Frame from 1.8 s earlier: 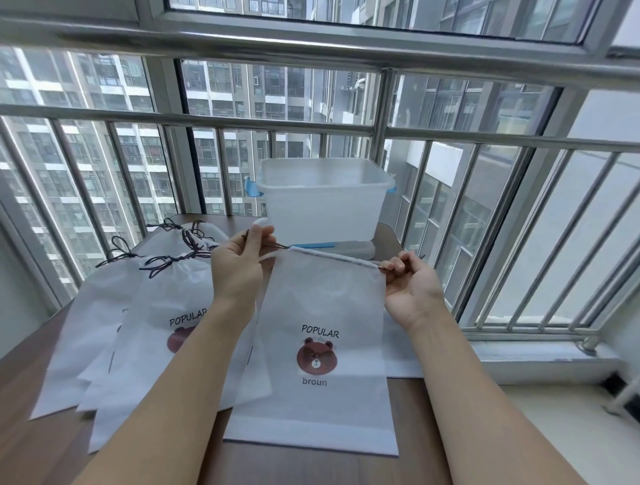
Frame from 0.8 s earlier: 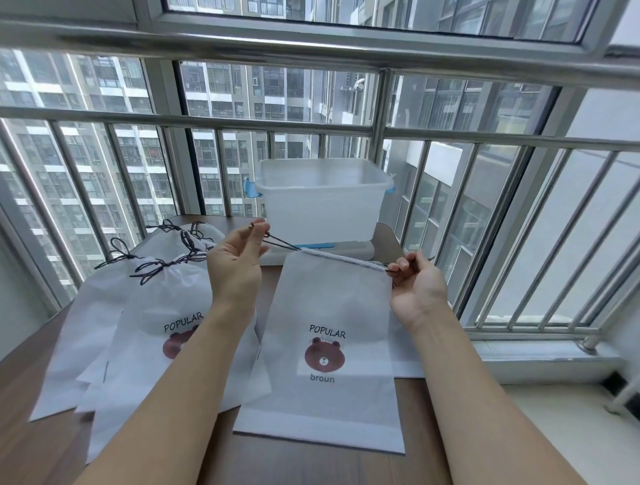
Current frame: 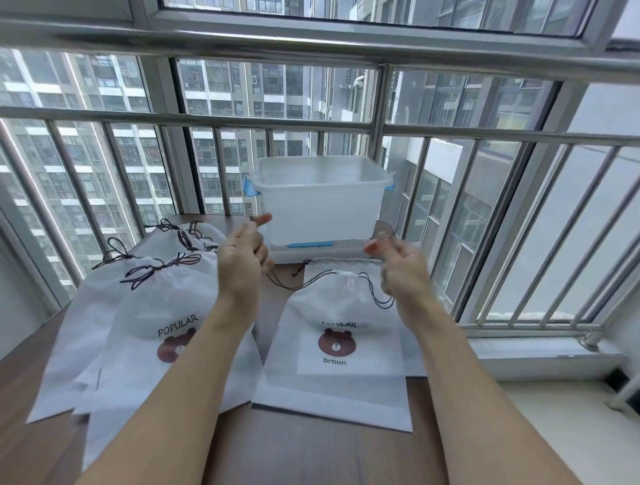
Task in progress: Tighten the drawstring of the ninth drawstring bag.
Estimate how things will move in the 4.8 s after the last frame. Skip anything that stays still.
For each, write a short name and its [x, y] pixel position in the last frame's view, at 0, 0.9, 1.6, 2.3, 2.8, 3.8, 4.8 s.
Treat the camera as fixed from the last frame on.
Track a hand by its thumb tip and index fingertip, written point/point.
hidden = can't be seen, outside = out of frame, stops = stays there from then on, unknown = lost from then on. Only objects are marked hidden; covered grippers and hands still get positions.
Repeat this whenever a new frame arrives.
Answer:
white drawstring bag with bear print: [337, 345] [346, 378] [346, 379] [347, 380] [347, 381] [345, 381] [325, 368]
left hand: [251, 226]/[270, 217] [301, 247]/[324, 267] [336, 269]/[342, 286] [321, 265]/[347, 275] [294, 247]/[322, 245] [252, 234]/[281, 234] [320, 282]/[305, 298]
right hand: [380, 234]/[369, 254] [345, 240]/[331, 264] [319, 286]/[308, 270] [341, 256]/[347, 265] [318, 274]/[337, 283] [375, 246]/[374, 238] [334, 291]/[357, 310]

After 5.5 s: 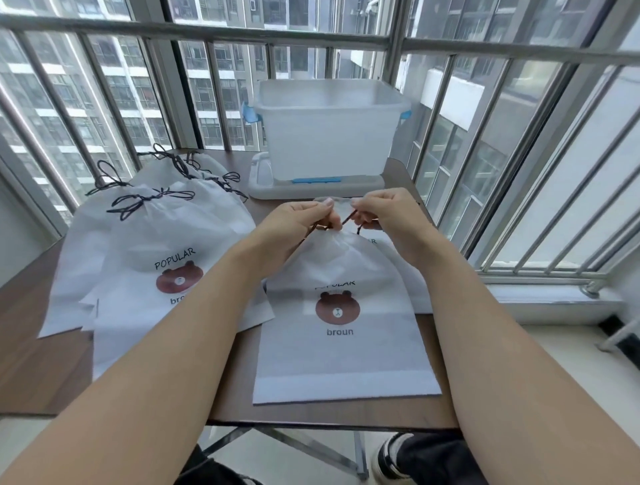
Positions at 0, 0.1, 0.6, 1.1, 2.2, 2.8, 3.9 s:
white drawstring bag with bear print: [338, 308] [340, 309] [340, 311] [342, 312] [344, 316] [349, 312] [354, 309]
left hand: [334, 203]/[340, 225] [330, 202]/[346, 217] [329, 199]/[332, 219] [326, 212]/[342, 229] [334, 208]/[350, 217] [341, 215]/[356, 224] [339, 221]/[347, 236]
right hand: [350, 205]/[365, 225] [348, 197]/[355, 222] [343, 198]/[368, 212] [333, 222]/[337, 221] [344, 214]/[342, 202] [350, 202]/[349, 209] [328, 212]/[331, 221]

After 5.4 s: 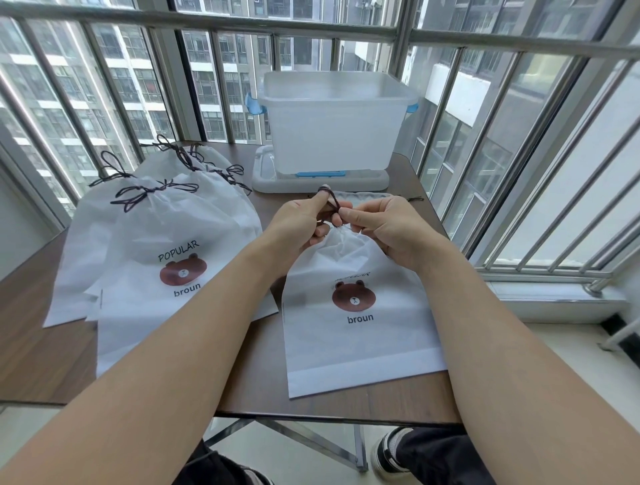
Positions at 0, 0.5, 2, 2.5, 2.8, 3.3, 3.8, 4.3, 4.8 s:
left hand: [328, 190]/[349, 208] [341, 205]/[346, 210] [332, 203]/[337, 199] [337, 203]/[339, 197] [337, 209]/[343, 202] [338, 205]/[343, 197] [339, 207]/[344, 201] stops
right hand: [335, 210]/[342, 222] [334, 211]/[336, 225] [345, 218]/[343, 216] [336, 217]/[349, 217] [338, 215]/[338, 205] [348, 212]/[343, 202] [373, 223]/[360, 197] [351, 207]/[345, 202] [332, 216]/[341, 205]

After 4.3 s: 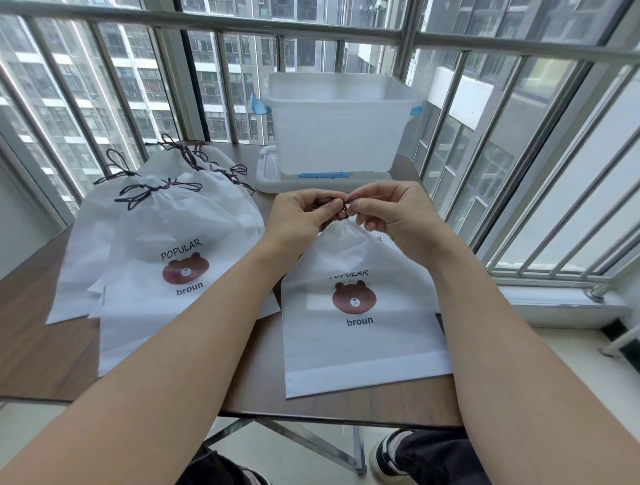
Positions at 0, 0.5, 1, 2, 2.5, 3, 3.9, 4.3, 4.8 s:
white drawstring bag with bear print: [354, 300] [352, 299] [355, 297] [346, 299] [343, 299] [354, 298] [341, 297] [344, 299] [345, 301]
right hand: [354, 208]/[349, 203] [335, 217]/[344, 206] [347, 217]/[359, 222] [365, 192]/[356, 208] [360, 215]/[358, 216] [359, 187]/[344, 210] [360, 182]/[356, 207] [340, 207]/[375, 209] [348, 200]/[350, 201]

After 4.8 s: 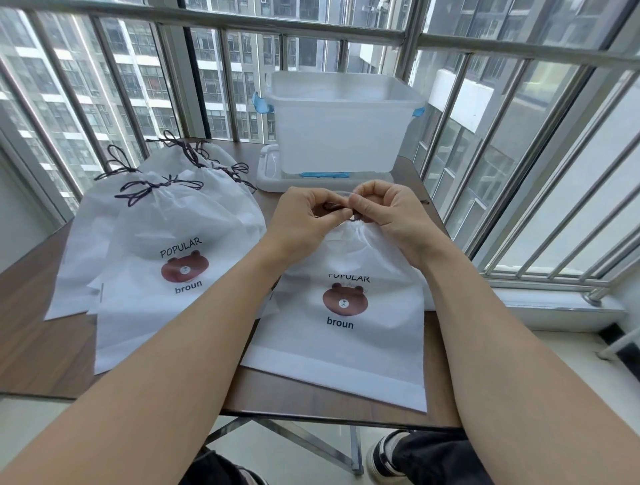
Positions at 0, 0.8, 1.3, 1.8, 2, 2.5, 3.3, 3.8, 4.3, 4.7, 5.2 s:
white drawstring bag with bear print: [345, 301] [351, 292] [343, 289] [347, 283] [344, 275] [342, 281] [333, 282] [329, 285] stops
left hand: [347, 214]/[351, 206] [342, 207]/[344, 202] [342, 206]/[344, 203] [341, 206]/[342, 206] [339, 198]/[343, 200] [330, 200]/[333, 199] [318, 203]/[318, 212] [346, 208]/[352, 197] [334, 201]/[342, 192] [336, 197]/[344, 183] [342, 200]/[335, 181]
right hand: [350, 201]/[352, 201] [352, 195]/[348, 198] [349, 200]/[344, 202] [346, 201]/[340, 204] [348, 193]/[342, 196] [351, 197]/[347, 203] [354, 198]/[350, 203] [349, 204]/[344, 203] [346, 199]/[342, 197] [343, 195]/[343, 189] [350, 194]/[342, 197]

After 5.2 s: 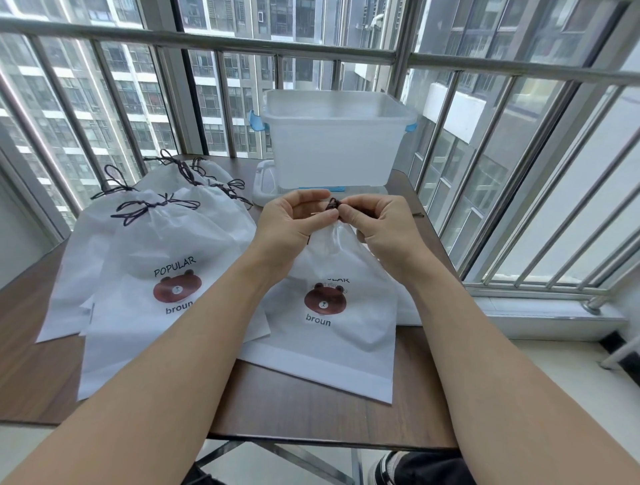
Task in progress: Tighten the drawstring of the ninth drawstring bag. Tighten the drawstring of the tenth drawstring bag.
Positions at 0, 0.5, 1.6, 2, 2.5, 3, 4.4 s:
white drawstring bag with bear print: [325, 301] [326, 307] [324, 309] [324, 307] [329, 282] [325, 280] [228, 261]
left hand: [336, 216]/[330, 197] [340, 225]/[331, 206] [348, 222]/[340, 208] [329, 212]/[334, 204] [299, 202]/[308, 201] [305, 186]/[307, 186] [132, 205]/[134, 178]
right hand: [344, 209]/[336, 212] [346, 217]/[328, 223] [346, 216]/[335, 219] [346, 213]/[336, 215] [372, 203]/[368, 211] [333, 232]/[339, 222] [218, 252]/[237, 210]

